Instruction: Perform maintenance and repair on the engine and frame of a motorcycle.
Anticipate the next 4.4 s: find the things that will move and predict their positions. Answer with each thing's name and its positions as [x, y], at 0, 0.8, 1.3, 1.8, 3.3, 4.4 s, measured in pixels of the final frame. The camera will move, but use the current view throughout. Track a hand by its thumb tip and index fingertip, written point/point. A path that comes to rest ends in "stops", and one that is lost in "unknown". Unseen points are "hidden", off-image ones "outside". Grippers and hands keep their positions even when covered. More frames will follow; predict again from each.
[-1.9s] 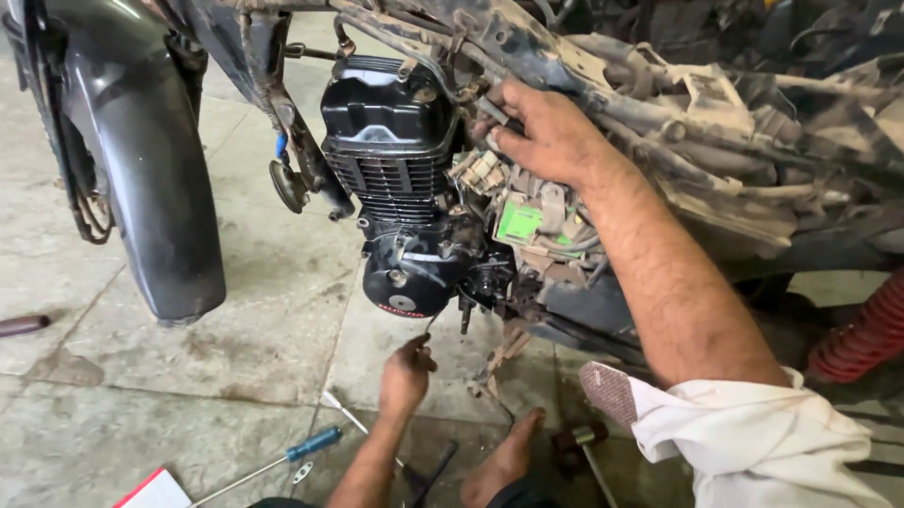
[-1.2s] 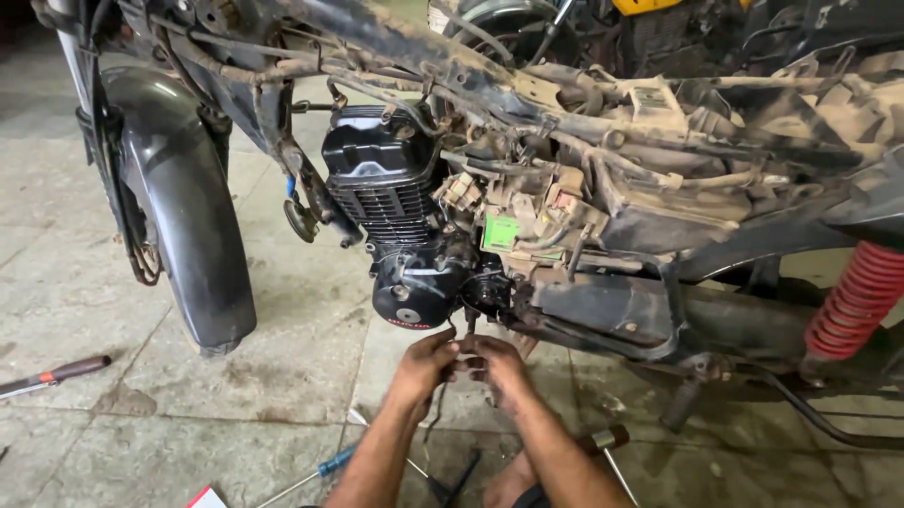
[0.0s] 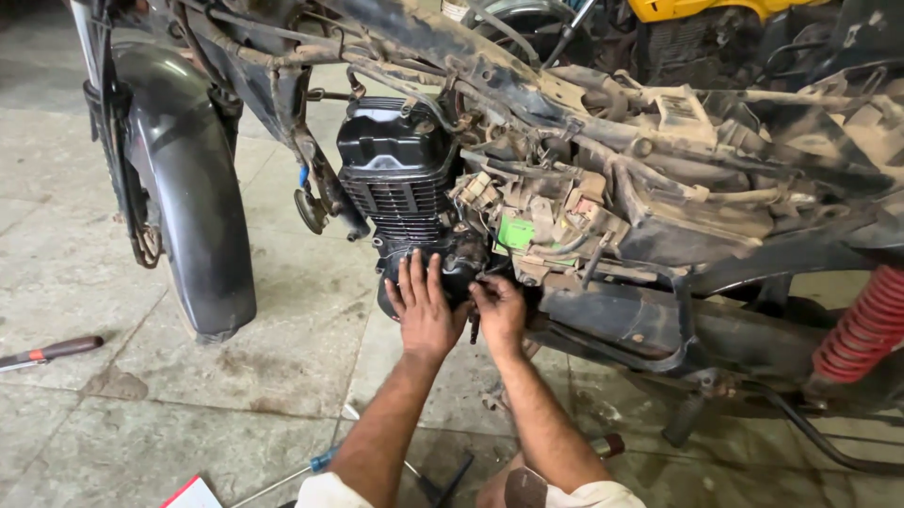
left hand: [471, 306]/[430, 255] [457, 321]/[434, 272] [459, 310]/[432, 270] [466, 314]/[431, 271] [459, 319]/[425, 281] [456, 314]/[425, 281]
right hand: [472, 286]/[477, 279] [493, 278]/[490, 277] [493, 281]/[487, 280] [485, 276]/[486, 273] [468, 298]/[470, 294] [473, 296]/[475, 290]

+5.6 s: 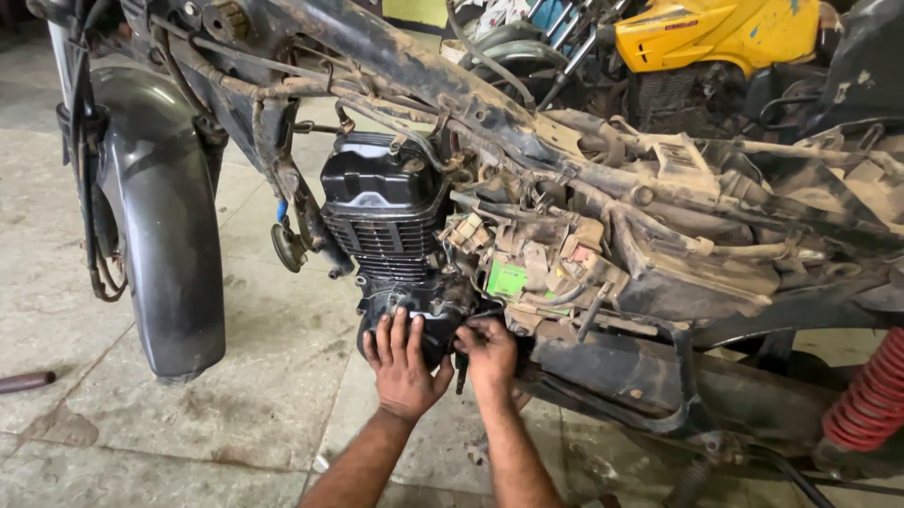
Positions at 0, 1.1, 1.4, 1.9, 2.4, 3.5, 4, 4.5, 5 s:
thin black engine wire: [469, 319] [473, 321] [468, 321] [470, 319] [475, 317] [472, 313] [436, 307] [418, 287] [429, 266]
left hand: [446, 355]/[415, 317] [458, 338]/[421, 299] [459, 336]/[421, 298] [457, 332]/[421, 296] [455, 333]/[421, 296] [453, 335]/[421, 298] [438, 332]/[419, 301] [406, 296]/[413, 275] [429, 264]/[428, 258]
right hand: [462, 328]/[467, 324] [464, 328]/[469, 324] [461, 331]/[466, 324] [462, 325]/[468, 326] [470, 322]/[470, 320] [473, 317]/[476, 316] [429, 316]/[446, 297] [425, 295]/[433, 286] [437, 232]/[445, 230]

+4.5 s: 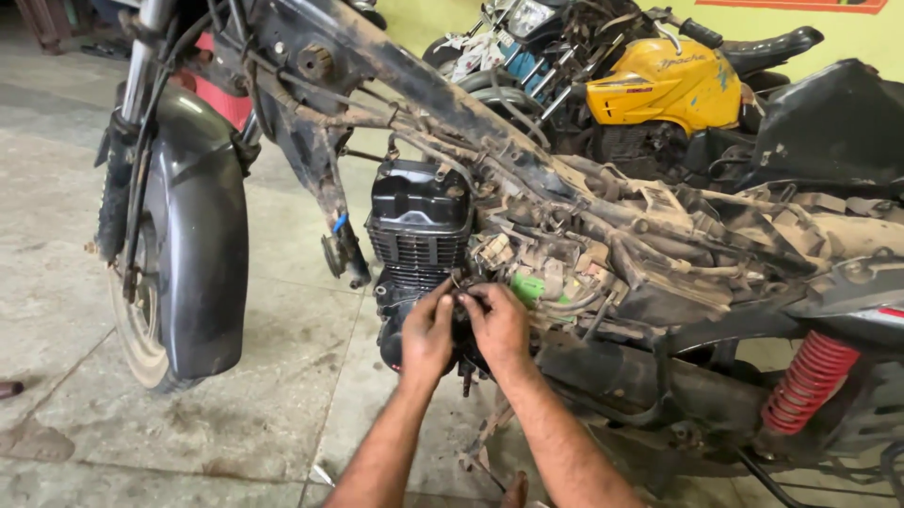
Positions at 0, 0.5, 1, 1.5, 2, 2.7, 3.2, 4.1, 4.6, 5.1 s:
thin black engine wire: [458, 289] [463, 273] [466, 272] [469, 263] [464, 257] stops
left hand: [447, 297]/[452, 279] [460, 272]/[458, 268] [458, 270]/[459, 267] [464, 268]/[466, 267] [458, 266]/[451, 260] [455, 265]/[455, 262] [456, 262]/[456, 260] [455, 261]/[454, 257] [451, 277]/[448, 274] [456, 259]/[453, 256]
right hand: [464, 297]/[471, 289] [478, 243]/[483, 242] [485, 249]/[487, 249] [480, 246]/[473, 242] [480, 255]/[468, 250] [477, 255]/[473, 252] [479, 251]/[475, 249] [480, 257]/[475, 252] [479, 276]/[476, 269] [480, 256]/[481, 247]

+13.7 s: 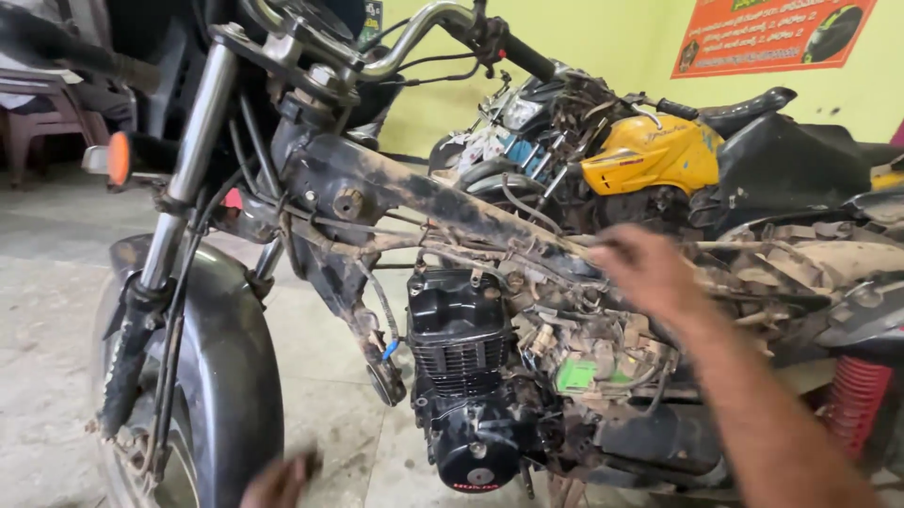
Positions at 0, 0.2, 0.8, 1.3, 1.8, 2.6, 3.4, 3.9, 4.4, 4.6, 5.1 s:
blue-handled screwdriver: hidden hidden hidden hidden hidden hidden outside outside [581, 432] [690, 347] [574, 161]
right hand: [595, 253]/[598, 247] [490, 268]/[496, 262] [471, 270]/[482, 269] [467, 268]/[481, 264] [445, 271]/[476, 265] [453, 256]/[475, 258] outside unknown

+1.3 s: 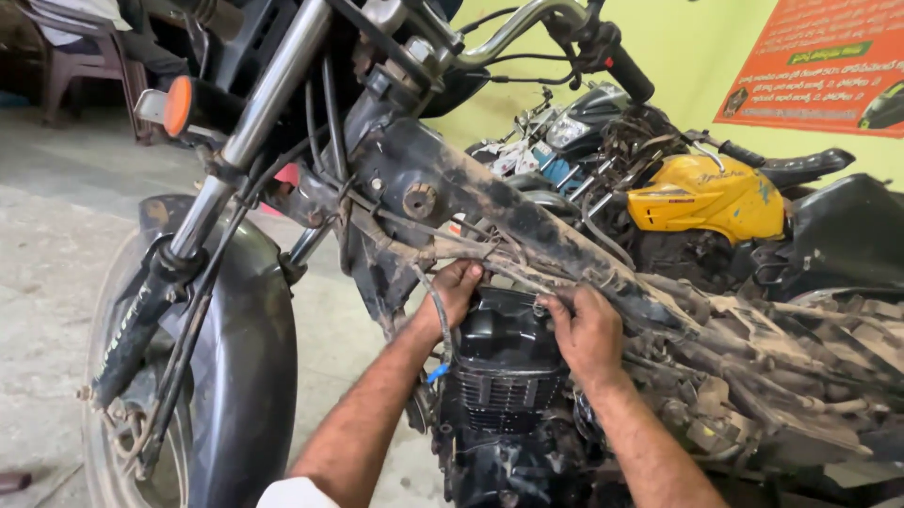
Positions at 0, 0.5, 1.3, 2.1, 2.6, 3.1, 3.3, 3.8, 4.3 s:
blue-handled screwdriver: hidden hidden hidden outside outside outside [887, 471] [767, 210] [789, 252]
right hand: [545, 300]/[559, 298] [516, 298]/[548, 296] [529, 283]/[549, 289] outside unknown

